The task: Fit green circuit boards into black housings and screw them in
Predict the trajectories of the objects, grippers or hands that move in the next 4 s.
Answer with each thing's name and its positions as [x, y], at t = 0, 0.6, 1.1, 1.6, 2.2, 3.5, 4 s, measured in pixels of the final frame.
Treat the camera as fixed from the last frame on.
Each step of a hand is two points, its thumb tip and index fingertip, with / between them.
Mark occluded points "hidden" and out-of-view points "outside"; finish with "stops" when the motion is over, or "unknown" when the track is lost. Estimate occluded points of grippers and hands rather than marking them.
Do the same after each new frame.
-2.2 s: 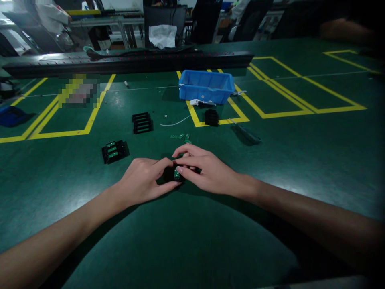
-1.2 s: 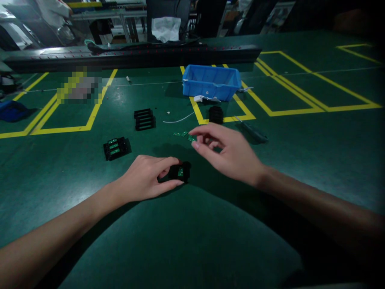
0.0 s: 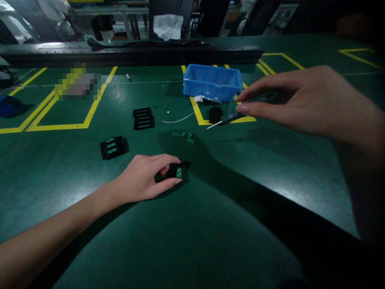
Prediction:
green-handled screwdriver: [244, 111] [201, 148] [200, 152] [191, 152] [164, 156] [179, 153] [177, 154]
left hand: [177, 183]/[181, 164] [177, 182]/[180, 168] [179, 182]/[180, 170] [179, 181]/[176, 172] [177, 178]/[175, 173] [178, 181]/[180, 171] [178, 180]/[182, 168]
right hand: [239, 111]/[239, 103] [195, 156]/[197, 148] [192, 161]/[194, 154] [182, 163]/[181, 159] [148, 159]/[155, 157] [161, 135]/[191, 165] [159, 141]/[191, 169]

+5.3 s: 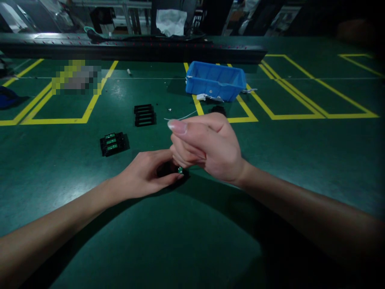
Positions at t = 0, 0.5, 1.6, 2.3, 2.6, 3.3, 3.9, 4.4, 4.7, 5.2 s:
right hand: [172, 125]/[200, 160] [170, 130]/[200, 163] [172, 127]/[199, 159] [169, 132]/[195, 163] [167, 130]/[193, 161] [176, 123]/[200, 157] [179, 124]/[203, 154] [179, 120]/[202, 157] [175, 130]/[201, 160] [172, 134]/[198, 162]

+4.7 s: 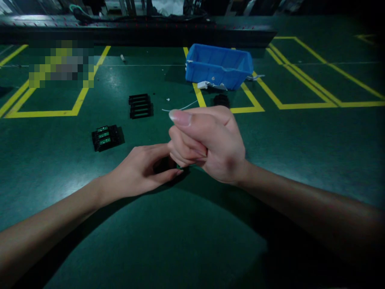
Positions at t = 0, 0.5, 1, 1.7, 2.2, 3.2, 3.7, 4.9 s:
green-handled screwdriver: [194, 144] [195, 146] [196, 137] [194, 139] [194, 139] [196, 150] [191, 152] [193, 140]
right hand: [170, 117]/[203, 154] [167, 123]/[200, 157] [171, 101]/[209, 150] [171, 102]/[204, 150] [170, 102]/[203, 149] [175, 122]/[211, 159] [168, 123]/[201, 162] [167, 116]/[204, 150]

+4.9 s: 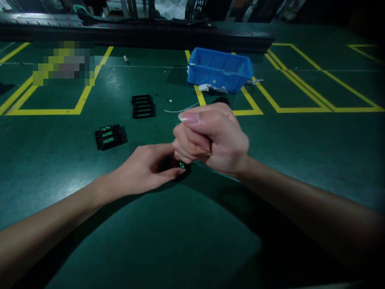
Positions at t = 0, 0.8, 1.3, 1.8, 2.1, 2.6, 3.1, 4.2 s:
green-handled screwdriver: [201, 140] [197, 144] [205, 146] [196, 145] [205, 152] [189, 146] [206, 145] [208, 125]
right hand: [177, 116]/[211, 149] [167, 122]/[208, 152] [181, 132]/[214, 159] [165, 133]/[202, 153] [181, 139]/[212, 161] [154, 140]/[192, 156] [184, 122]/[213, 151] [207, 86]/[222, 122]

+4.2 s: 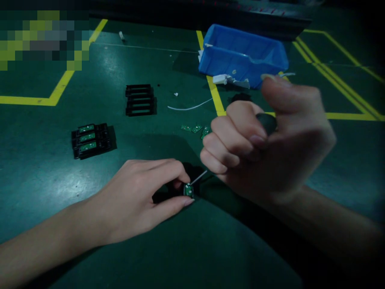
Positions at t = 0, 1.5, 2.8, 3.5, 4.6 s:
left hand: [187, 199]/[186, 188] [190, 198]/[192, 189] [189, 199]/[191, 189] [191, 198]/[192, 186] [189, 199]/[194, 185]

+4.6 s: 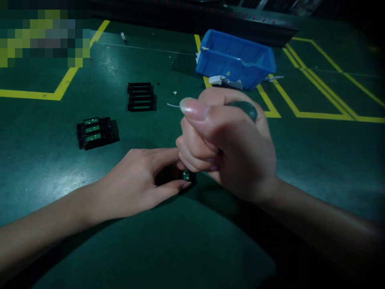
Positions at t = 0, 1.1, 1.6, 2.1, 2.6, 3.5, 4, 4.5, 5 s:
green-handled screwdriver: [224, 132] [223, 144] [221, 150] [222, 148] [221, 148] [220, 142] [220, 137] [222, 140] [224, 140]
left hand: [186, 184]/[191, 172] [187, 184]/[186, 175] [187, 184]/[189, 174] [187, 183]/[189, 175] [187, 184]/[188, 175] [190, 185]/[183, 173] stops
right hand: [178, 106]/[217, 143] [172, 120]/[211, 152] [184, 97]/[232, 159] [186, 99]/[232, 159] [186, 98]/[230, 157] [217, 83]/[230, 142] [205, 91]/[231, 135] [198, 92]/[232, 138] [198, 91]/[234, 141]

